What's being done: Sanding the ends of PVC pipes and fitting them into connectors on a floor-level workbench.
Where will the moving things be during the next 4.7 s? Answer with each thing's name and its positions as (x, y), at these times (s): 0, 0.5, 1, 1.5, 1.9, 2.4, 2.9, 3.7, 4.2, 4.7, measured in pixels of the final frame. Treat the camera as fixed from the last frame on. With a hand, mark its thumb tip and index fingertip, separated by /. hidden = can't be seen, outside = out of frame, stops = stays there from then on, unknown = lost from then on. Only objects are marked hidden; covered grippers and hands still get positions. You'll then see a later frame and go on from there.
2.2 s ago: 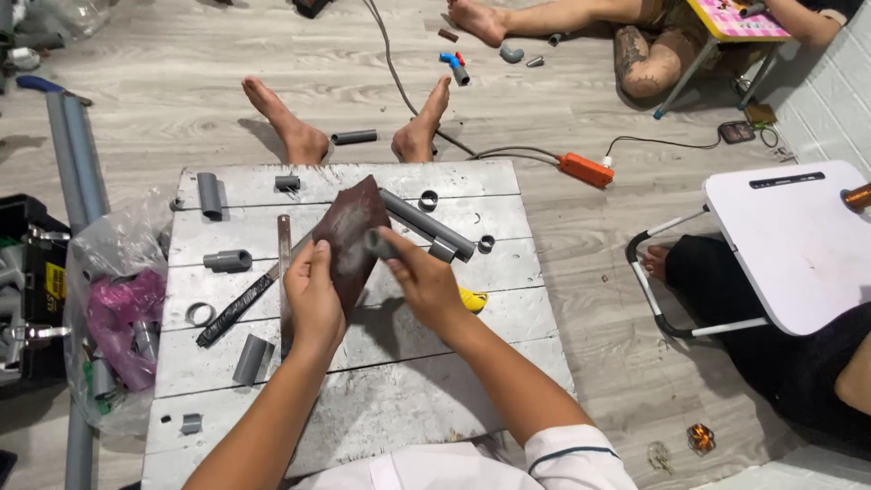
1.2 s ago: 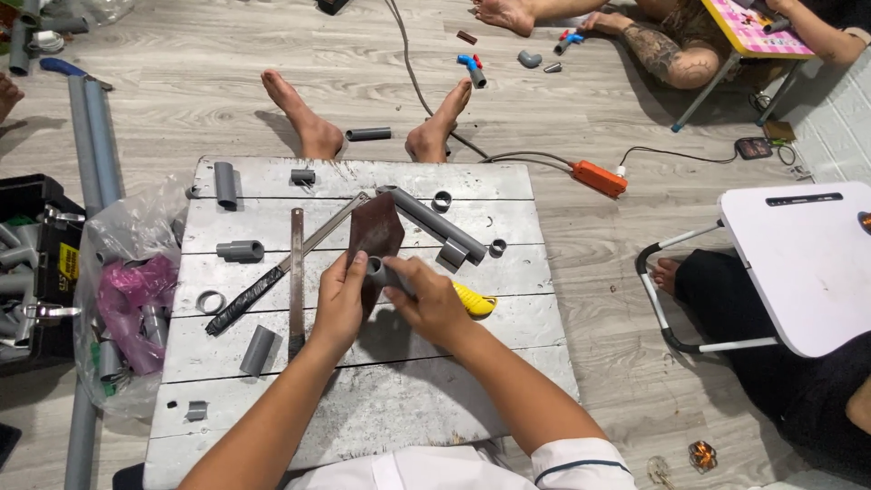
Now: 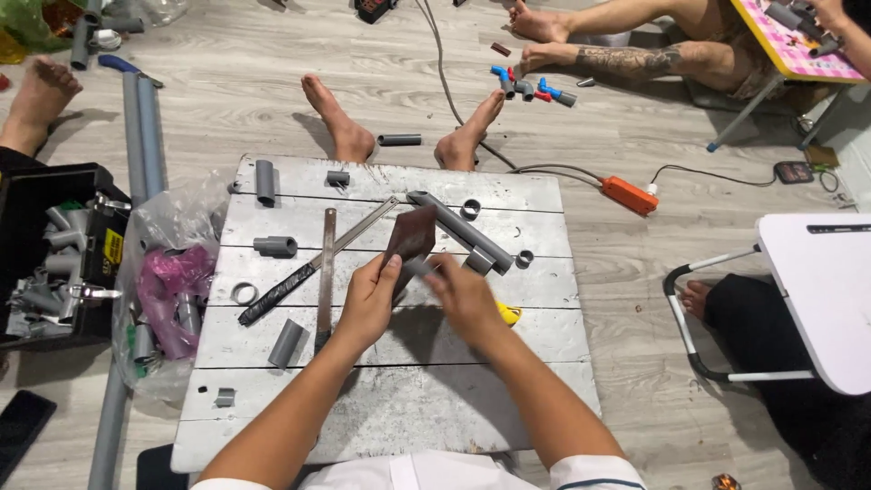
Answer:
brown sandpaper sheet: (411, 238) (416, 244) (412, 241) (414, 242) (413, 241) (406, 257) (405, 248) (415, 247) (408, 253) (407, 242)
short gray PVC pipe with angled end: (425, 271) (427, 279) (413, 279) (411, 290) (422, 272) (424, 260) (433, 259) (417, 283) (430, 262) (432, 265)
left hand: (391, 261)/(415, 267) (395, 264)/(416, 264) (388, 262)/(414, 268) (390, 264)/(414, 267) (389, 263)/(415, 267) (385, 265)/(410, 276) (387, 264)/(411, 278) (397, 264)/(417, 280) (385, 263)/(409, 284) (389, 261)/(401, 292)
right hand: (426, 276)/(430, 265) (419, 281)/(423, 273) (419, 279)/(419, 285) (411, 287)/(411, 289) (432, 268)/(428, 276) (438, 260)/(435, 267) (445, 255)/(442, 265) (421, 280)/(425, 281) (442, 258)/(440, 271) (437, 266)/(437, 269)

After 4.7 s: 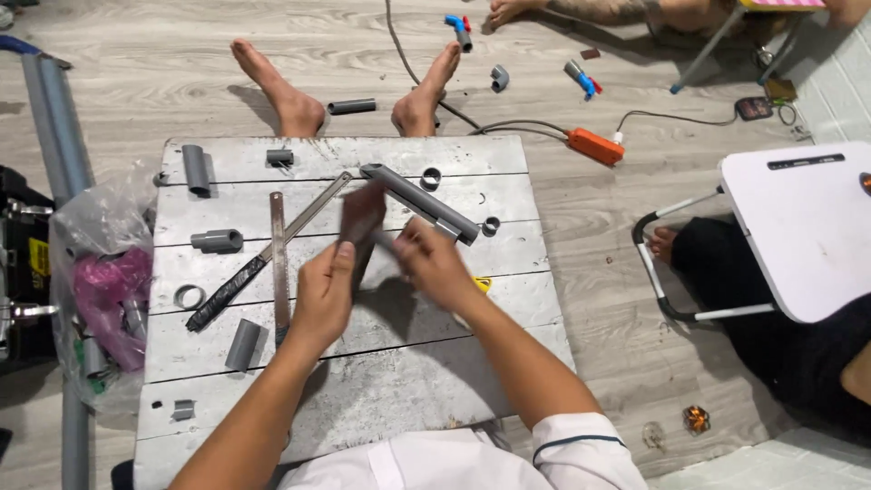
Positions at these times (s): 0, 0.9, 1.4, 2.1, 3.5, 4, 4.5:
brown sandpaper sheet: (361, 225) (378, 225) (347, 261) (312, 303) (378, 284) stops
short gray PVC pipe with angled end: (391, 246) (388, 256) (400, 251) (386, 264) (385, 277) (389, 278) (380, 285)
long gray PVC pipe: (75, 422) (75, 422) (75, 422) (69, 461) hidden hidden (46, 219)
left hand: (342, 247)/(359, 278) (360, 254)/(368, 244) (368, 271)/(355, 244) outside unknown
right hand: (395, 246)/(397, 249) (386, 259)/(392, 264) (390, 271)/(388, 229) (369, 284)/(371, 256) (389, 291)/(386, 265) (383, 299)/(385, 272) (370, 302)/(377, 272)

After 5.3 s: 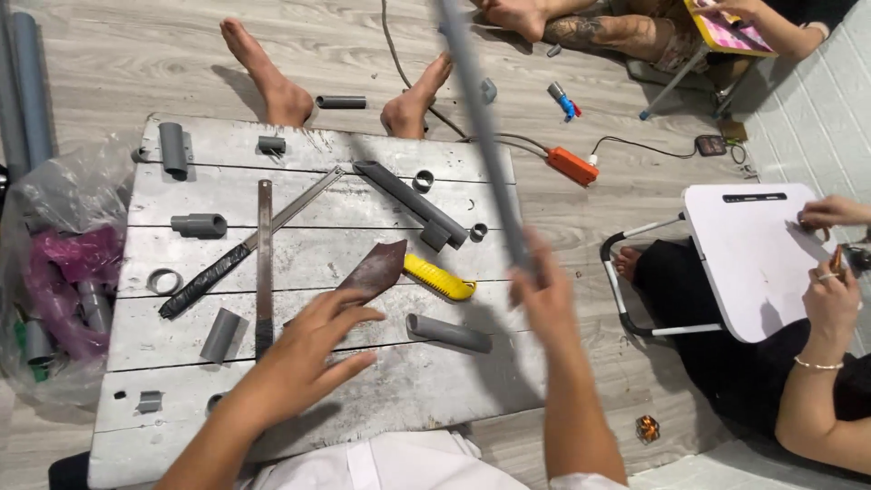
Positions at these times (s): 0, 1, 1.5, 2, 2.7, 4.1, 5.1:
long gray PVC pipe: (482, 129) (561, 154) (586, 164) (558, 153) (478, 76) (570, 133) (549, 121)
blue valve fitting with red handle: (445, 40) (445, 40) (445, 40) (445, 40) hidden (544, 76) hidden
left hand: (373, 356)/(380, 316) (303, 361)/(308, 332) (284, 361)/(286, 333) (274, 351)/(276, 326) (267, 348)/(270, 331) (275, 348)/(277, 333) (262, 353)/(262, 340)
right hand: (512, 277)/(526, 230) (583, 228)/(594, 211) (602, 234)/(616, 221) (587, 244)/(600, 224) (517, 132)/(520, 117) (583, 184)/(587, 176) (565, 181)/(571, 172)

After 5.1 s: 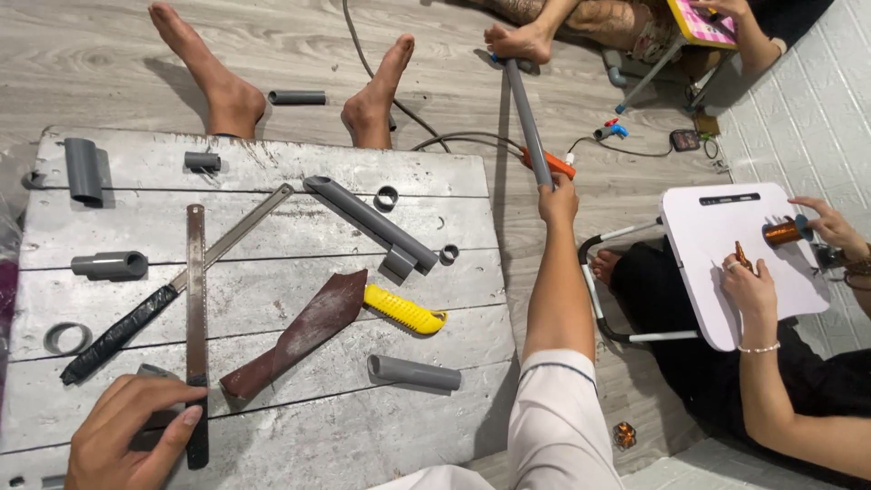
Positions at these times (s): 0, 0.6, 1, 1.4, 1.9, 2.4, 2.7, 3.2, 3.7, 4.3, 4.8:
brown sandpaper sheet: (306, 331) (306, 331) (306, 331) (306, 331) (306, 331) (306, 331) (306, 331) (306, 331) (329, 292) (310, 295) (311, 285)
short gray PVC pipe with angled end: (414, 373) (414, 373) (414, 373) (414, 373) (414, 373) (414, 373) (414, 373) (394, 364) (375, 266) (339, 306) (345, 286)
long gray PVC pipe: (528, 125) (567, 175) (589, 163) (209, 228) hidden outside outside outside stops
left hand: (197, 421)/(197, 404) (207, 426)/(209, 409) (183, 436)/(181, 418) (153, 420)/(138, 326) outside outside outside outside (305, 336)/(297, 310) (296, 314)/(310, 315) (294, 320)/(311, 307)
right hand: (545, 190)/(552, 179) (599, 275)/(604, 256) (620, 325)/(625, 289) (474, 399)/(458, 348) (360, 438)/(327, 409) (413, 364)/(410, 343) (397, 369)/(403, 345) (385, 387)/(381, 358) (368, 292)/(365, 262) (332, 329)/(338, 302) (334, 318)/(349, 305)

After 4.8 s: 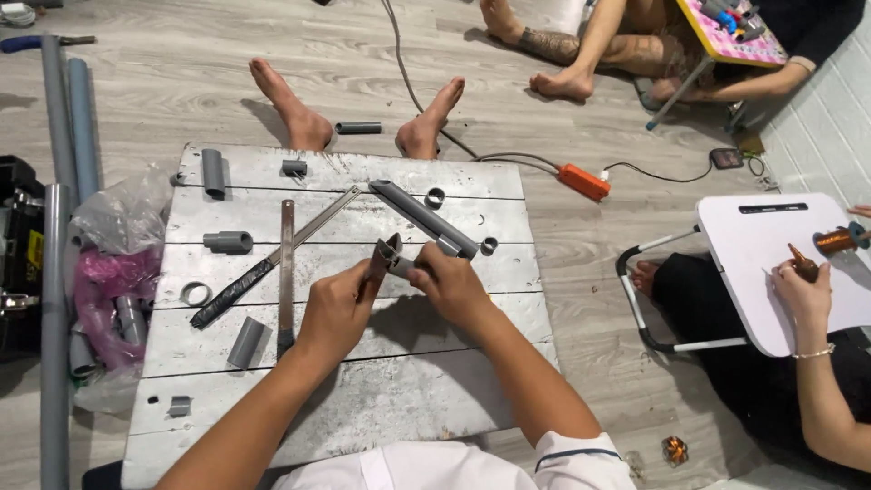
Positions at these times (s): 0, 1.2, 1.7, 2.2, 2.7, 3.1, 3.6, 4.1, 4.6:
short gray PVC pipe with angled end: (406, 269) (399, 278) (399, 292) (409, 294) (408, 292) (403, 288) (395, 296) (386, 305) (396, 286)
left hand: (374, 276)/(385, 269) (376, 285)/(386, 269) (377, 295)/(392, 276) (375, 301)/(389, 281) (377, 298)/(390, 276) (371, 284)/(388, 283) (372, 279)/(387, 283) (370, 277)/(390, 275) (378, 284)/(391, 264)
right hand: (400, 285)/(411, 276) (398, 296)/(403, 287) (390, 300)/(407, 291) (388, 305)/(406, 297) (389, 300)/(407, 291) (394, 297)/(410, 289) (388, 299)/(400, 289) (384, 300)/(398, 290) (394, 286)/(399, 287)

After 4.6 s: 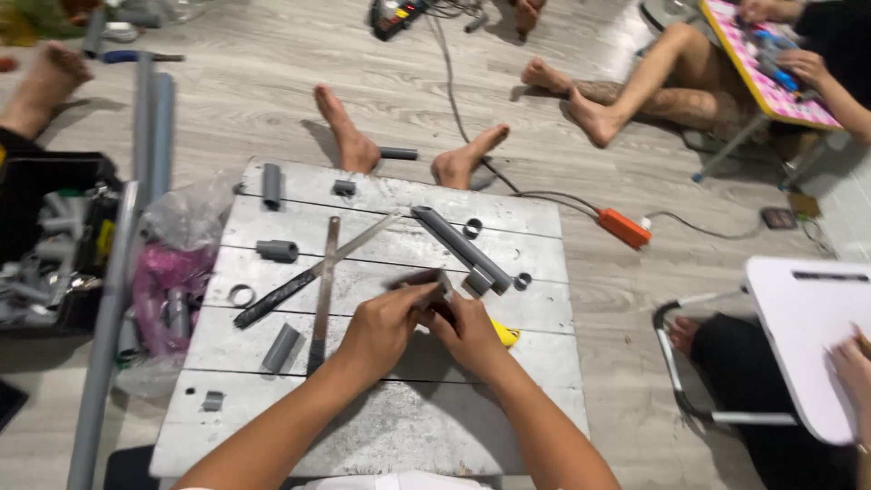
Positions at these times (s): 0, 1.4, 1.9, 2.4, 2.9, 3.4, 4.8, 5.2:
brown sandpaper sheet: (427, 286) (424, 290) (428, 286) (429, 292) (435, 294) (433, 296) (430, 306) (432, 304)
short gray PVC pipe with angled end: (438, 312) (446, 309) (442, 307) (445, 312) (448, 317) (455, 318) (454, 323) (456, 326)
left hand: (420, 308)/(434, 289) (416, 307)/(426, 292) (418, 300)/(430, 297) (420, 305)/(430, 304) (422, 308)/(434, 299) (421, 311)/(433, 304) (425, 319)/(439, 310) (425, 322)/(436, 311)
right hand: (434, 311)/(438, 312) (437, 309)/(453, 308) (437, 313)/(452, 311) (439, 317)/(454, 314) (441, 323)/(454, 315) (443, 323)/(457, 316) (436, 334)/(453, 326) (435, 336)/(452, 326)

